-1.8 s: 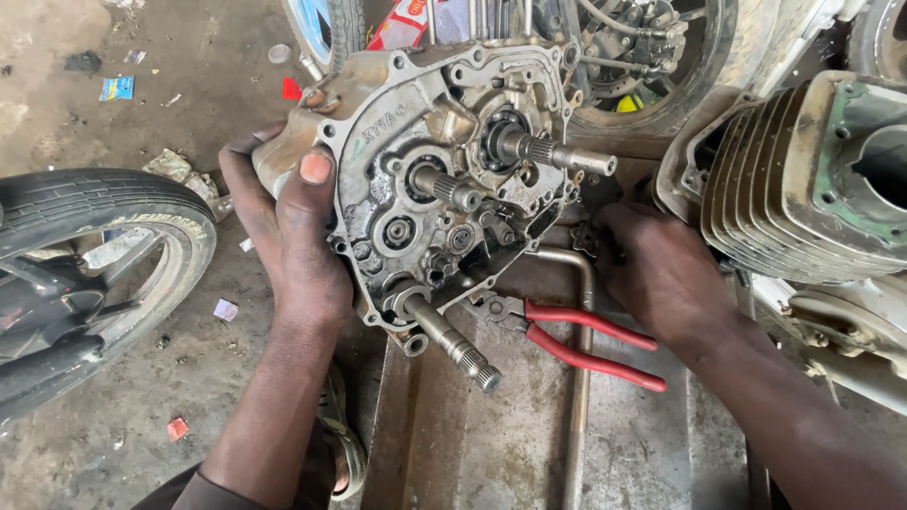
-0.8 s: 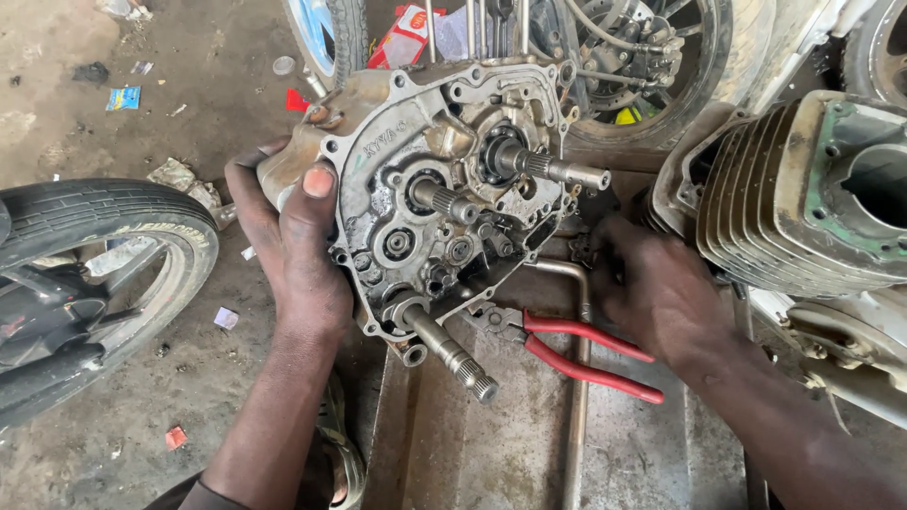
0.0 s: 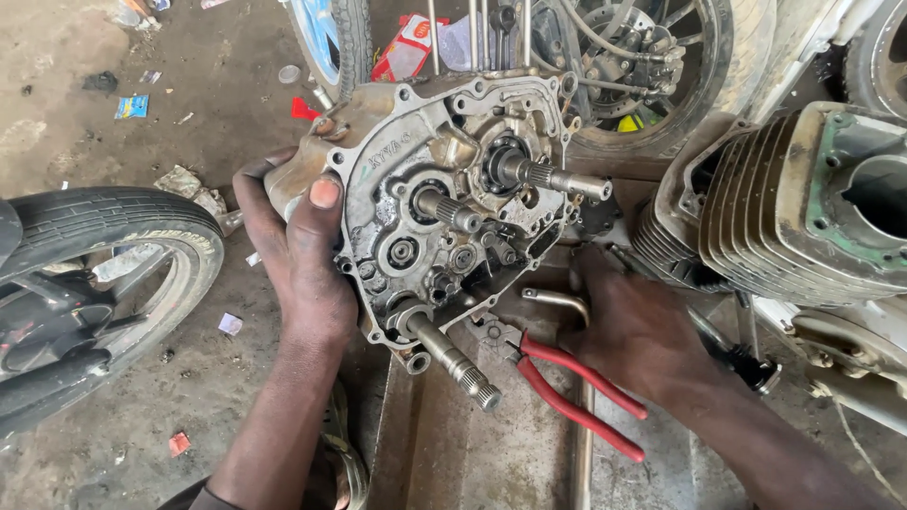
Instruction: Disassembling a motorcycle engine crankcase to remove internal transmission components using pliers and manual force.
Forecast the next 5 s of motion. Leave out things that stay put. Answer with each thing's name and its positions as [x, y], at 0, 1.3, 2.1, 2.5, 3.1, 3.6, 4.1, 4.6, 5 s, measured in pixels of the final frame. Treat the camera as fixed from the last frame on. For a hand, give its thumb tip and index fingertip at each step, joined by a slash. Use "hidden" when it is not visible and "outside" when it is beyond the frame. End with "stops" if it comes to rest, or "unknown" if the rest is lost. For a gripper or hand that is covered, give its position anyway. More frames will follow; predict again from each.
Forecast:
L-shaped steel socket wrench: [585, 404] [564, 422] [598, 380] [545, 293] [483, 283] [543, 363] [615, 358] [732, 202] [788, 143]
right hand: [549, 339]/[554, 282] [547, 293]/[535, 304] [535, 345]/[500, 303] [531, 328]/[504, 328] [473, 321]/[472, 338] [524, 269]/[500, 309] [619, 319]/[584, 351] [696, 298]/[620, 287] [749, 270]/[653, 340]

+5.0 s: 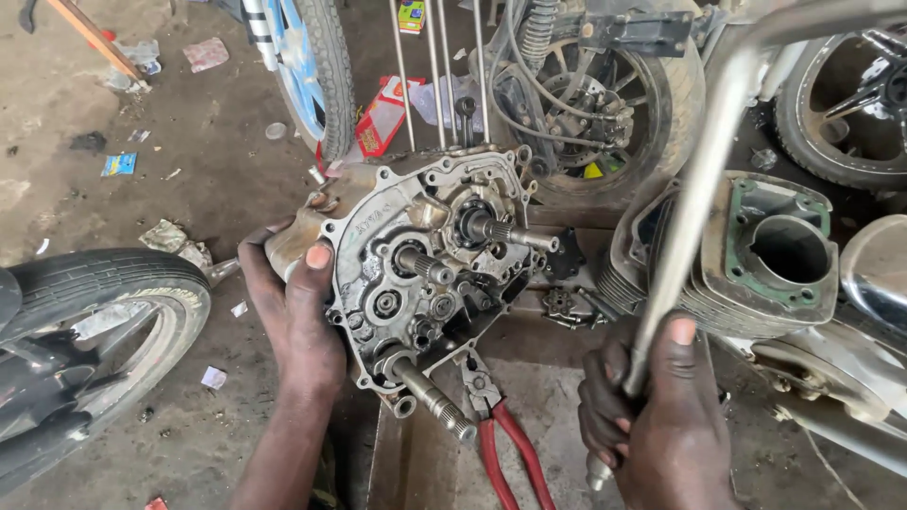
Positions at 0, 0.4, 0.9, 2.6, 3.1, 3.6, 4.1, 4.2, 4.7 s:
L-shaped steel socket wrench: [687, 227] [625, 251] [570, 263] hidden [407, 472] stops
red-handled pliers: [497, 425] [497, 425] [497, 425] [497, 425] [494, 416] [499, 381] [558, 347] [604, 394] [604, 394]
left hand: [319, 256]/[292, 231] [320, 254]/[293, 229] [318, 254]/[291, 243] [322, 251]/[292, 232] [314, 253]/[286, 239] [312, 253]/[287, 239] [310, 256]/[286, 239] [309, 256]/[284, 238] [310, 282]/[270, 270]
right hand: [684, 314]/[616, 376] [631, 318]/[585, 393] [591, 323]/[571, 395] unknown

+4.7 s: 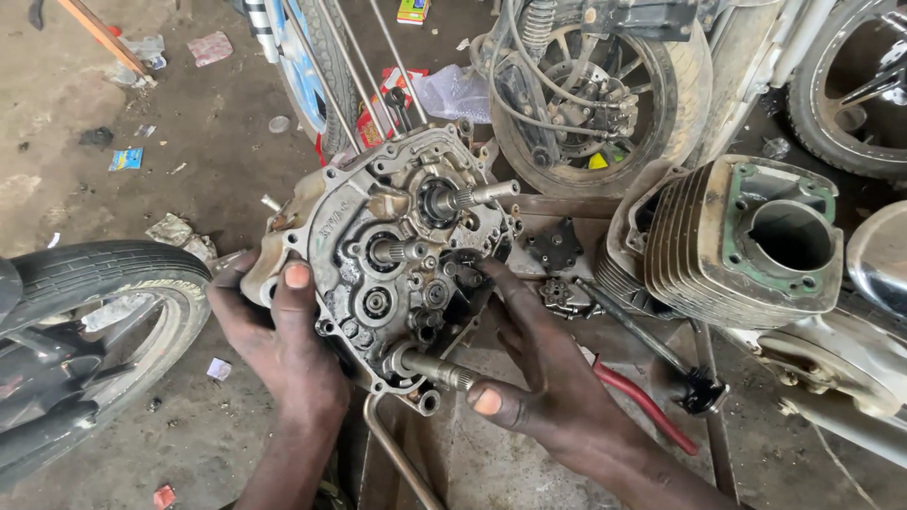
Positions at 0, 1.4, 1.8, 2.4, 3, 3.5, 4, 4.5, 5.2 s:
metal engine crankcase: [397, 255] [392, 271] [394, 273] [396, 282] [398, 280] [449, 274] [450, 270] [455, 271] [446, 271]
left hand: [295, 273]/[259, 261] [300, 302]/[290, 259] [346, 344]/[284, 287] [289, 325]/[310, 285] [269, 321]/[301, 282] [293, 267]/[290, 278] [322, 193]/[337, 159] [376, 237]/[360, 164] [351, 254]/[322, 183]
right hand: [489, 402]/[493, 259] [555, 221]/[522, 221] [567, 209]/[532, 206] [571, 208]/[556, 205] [504, 318]/[528, 367] [544, 300]/[527, 341] [552, 287]/[571, 353] [556, 273]/[573, 335] [577, 259]/[578, 325]

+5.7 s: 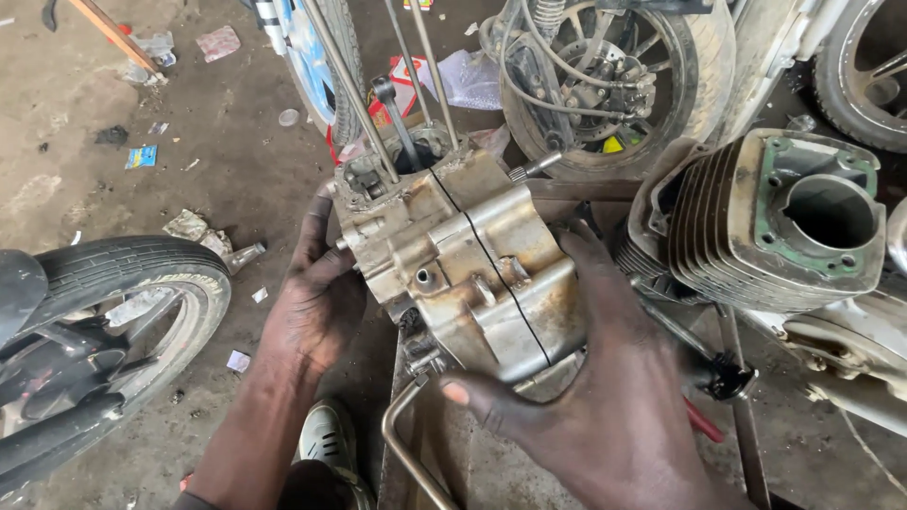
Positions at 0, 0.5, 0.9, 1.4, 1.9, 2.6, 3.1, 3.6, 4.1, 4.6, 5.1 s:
metal engine crankcase: [453, 258] [434, 280] [422, 283] [445, 269] [448, 267] [442, 271] [430, 271] [431, 275] [427, 277] [397, 265] [399, 257]
L-shaped steel socket wrench: [418, 475] [418, 475] [418, 475] [418, 475] [418, 475] [418, 475] [418, 475] [426, 470] [491, 498] hidden hidden
left hand: [369, 260]/[341, 185] [284, 281]/[283, 246] [260, 238]/[289, 184] [324, 248]/[312, 213] [324, 249]/[316, 227] [305, 264]/[289, 244] [307, 285]/[291, 265] [323, 312]/[308, 249] [327, 293]/[281, 247] [285, 205]/[263, 210] [284, 182]/[227, 172]
right hand: [450, 388]/[574, 231] [461, 404]/[541, 227] [496, 382]/[497, 200] [553, 319]/[574, 179] [551, 279]/[576, 167] [539, 251]/[579, 287] [575, 293]/[543, 258] [454, 505]/[462, 486] outside [869, 236]/[804, 321] outside/[899, 279]

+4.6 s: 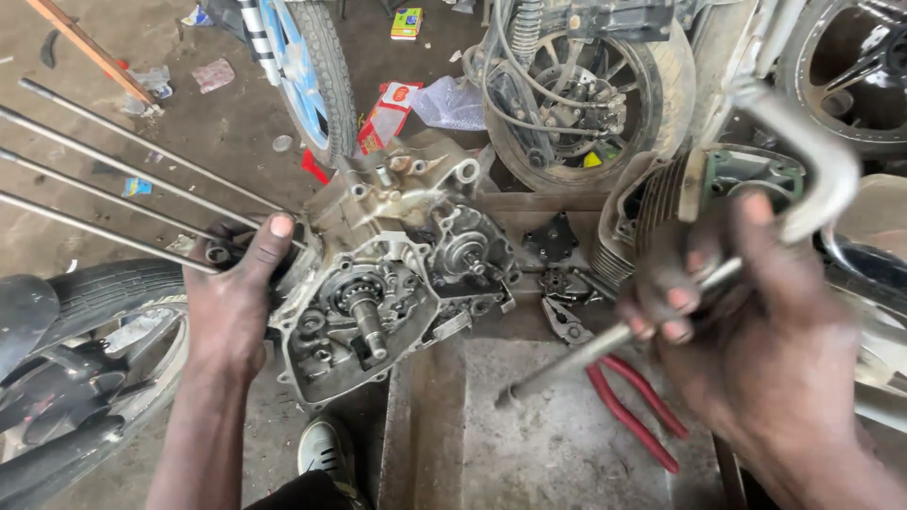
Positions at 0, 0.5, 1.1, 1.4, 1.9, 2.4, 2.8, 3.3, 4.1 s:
metal engine crankcase: [385, 269] [387, 262] [383, 257] [373, 262] [374, 259] [394, 250] [388, 256] [379, 263] [365, 249]
L-shaped steel socket wrench: [694, 290] [786, 238] [799, 297] [770, 297] [793, 398] [831, 393] [827, 408] [816, 423] outside
left hand: [283, 217]/[262, 223] [282, 196]/[229, 190] [265, 200]/[233, 183] [254, 207]/[223, 195] [254, 199]/[227, 178] [289, 158]/[217, 192] [273, 170]/[251, 183] [250, 186]/[243, 188] [218, 180]/[263, 219]
right hand: [740, 217]/[706, 288] outside/[764, 248] [884, 246]/[785, 304] [775, 216]/[688, 280] [825, 323]/[706, 342] [864, 337]/[741, 343] [854, 348]/[730, 355] [826, 374]/[718, 361] outside/[768, 155]

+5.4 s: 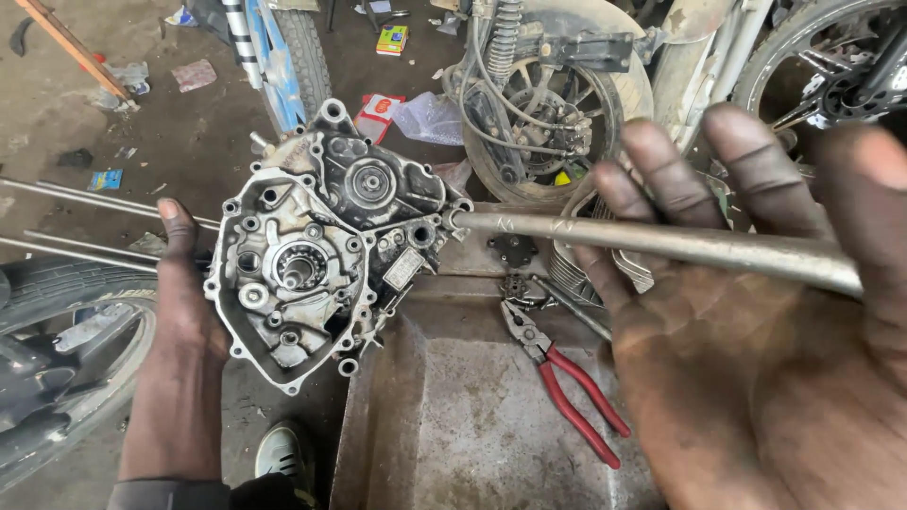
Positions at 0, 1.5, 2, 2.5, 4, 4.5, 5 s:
metal engine crankcase: [326, 244] [386, 222] [375, 227] [369, 227] stops
L-shaped steel socket wrench: [694, 246] [686, 175] [666, 206] [652, 148] [666, 154] [656, 153] [658, 160]
left hand: [168, 199]/[276, 202] [284, 235]/[258, 259] [269, 242]/[245, 240] [264, 242]/[241, 236] [260, 245]/[242, 233] [260, 244]/[248, 233] [259, 243]/[246, 239]
right hand: [709, 210]/[703, 178] [891, 120]/[883, 194] [826, 108]/[790, 107] [796, 36]/[756, 24] [811, 35]/[751, 85] [762, 2]/[738, 79] [779, 3]/[745, 104]

